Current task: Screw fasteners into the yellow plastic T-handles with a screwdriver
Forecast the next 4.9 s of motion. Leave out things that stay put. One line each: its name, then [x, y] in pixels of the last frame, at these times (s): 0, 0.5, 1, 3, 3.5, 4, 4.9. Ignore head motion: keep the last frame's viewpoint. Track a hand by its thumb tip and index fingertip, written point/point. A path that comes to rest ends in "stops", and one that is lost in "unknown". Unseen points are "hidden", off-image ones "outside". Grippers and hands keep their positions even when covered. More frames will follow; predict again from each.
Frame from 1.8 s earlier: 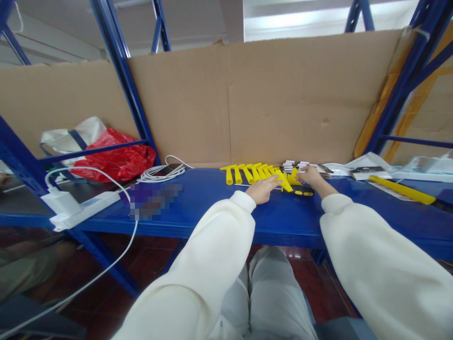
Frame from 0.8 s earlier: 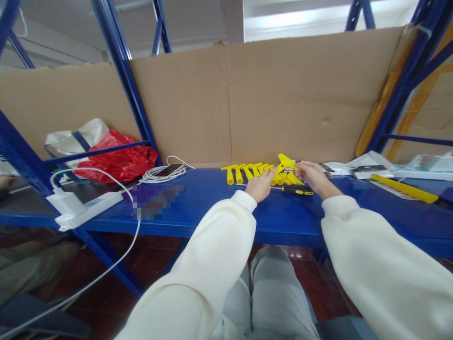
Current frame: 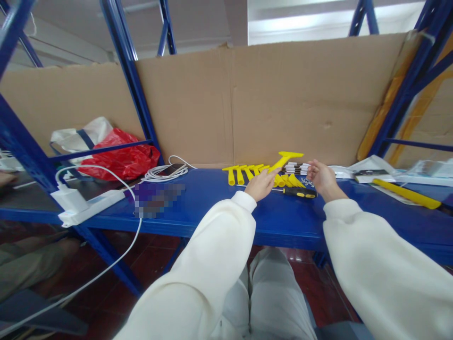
yellow plastic T-handle: [283, 161] [221, 165] [225, 171] [221, 172] stops
yellow plastic T-handle: [405, 193] [405, 193] [405, 193] hidden hidden [310, 134] [265, 167]
black and white card sleeve: [372, 176] [372, 176] [372, 176] hidden hidden [297, 118] [253, 162]
left hand: [271, 179]/[279, 168] [223, 175]/[224, 167] [230, 176]/[231, 174] [224, 177]/[229, 172] [224, 176]/[227, 170] [224, 175]/[222, 171] [244, 162]/[245, 157]
right hand: [307, 158]/[311, 163] [299, 166]/[305, 168] [298, 168]/[304, 169] unknown

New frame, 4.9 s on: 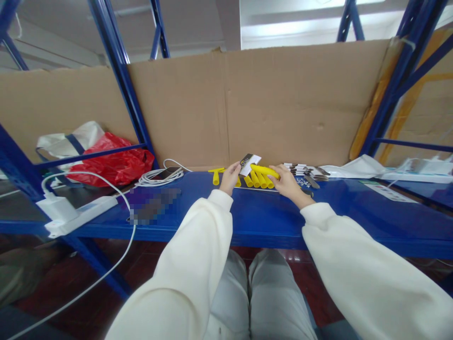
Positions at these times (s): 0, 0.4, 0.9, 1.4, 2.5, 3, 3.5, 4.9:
yellow plastic T-handle: [260, 169] [261, 168] [262, 176] [264, 185] [235, 174] [237, 176] [235, 180] [236, 192]
black and white card sleeve: [249, 164] [246, 162] [252, 173] [255, 180] [320, 158] [314, 170] hidden hidden
black and yellow screwdriver: [296, 193] [296, 193] [296, 193] [296, 193] [296, 193] [296, 193] [296, 193] [304, 173]
left hand: [240, 164]/[241, 159] [242, 162]/[243, 159] [244, 166]/[250, 163] [247, 167]/[255, 167] [242, 166]/[234, 168] [242, 170]/[237, 169] [241, 172]/[234, 161] [245, 178]/[244, 177]
right hand: [262, 173]/[262, 168] [263, 172]/[264, 166] [256, 180]/[255, 172] [264, 171]/[267, 178] [329, 158]/[322, 158] [316, 172]/[312, 170] unknown

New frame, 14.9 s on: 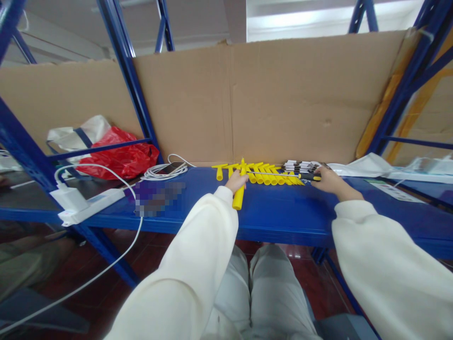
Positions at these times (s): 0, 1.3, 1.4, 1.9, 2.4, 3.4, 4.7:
yellow plastic T-handle: [240, 189] [240, 190] [240, 189] [240, 189] [240, 190] [256, 190] [277, 192]
black and yellow screwdriver: [311, 177] [312, 176] [312, 177] [312, 178] [312, 177] [290, 189] [296, 189]
left hand: [247, 181]/[248, 175] [247, 180]/[249, 177] [247, 180]/[249, 177] [247, 181]/[249, 177] [247, 180]/[248, 176] [267, 181]/[270, 179] [290, 184]/[293, 181]
right hand: [310, 181]/[309, 175] [310, 180]/[310, 176] [310, 181]/[311, 175] [308, 182]/[310, 180] [308, 181]/[308, 178] [279, 187]/[280, 185] [287, 175]/[288, 177]

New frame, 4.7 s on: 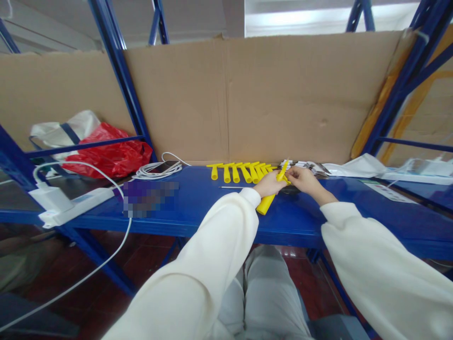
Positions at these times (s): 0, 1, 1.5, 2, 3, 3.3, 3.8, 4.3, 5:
yellow plastic T-handle: [273, 192] [284, 181] [279, 179] [275, 177] [235, 187] stops
black and yellow screwdriver: [290, 190] [290, 190] [290, 190] [290, 190] [303, 173] [310, 173] stops
left hand: [286, 184]/[289, 181] [292, 176]/[294, 173] unknown
right hand: [283, 175]/[284, 177] [308, 182]/[306, 184] [311, 177]/[309, 178] [299, 175]/[298, 177] [304, 176]/[300, 169] [311, 176]/[307, 171] [307, 177]/[305, 172] stops

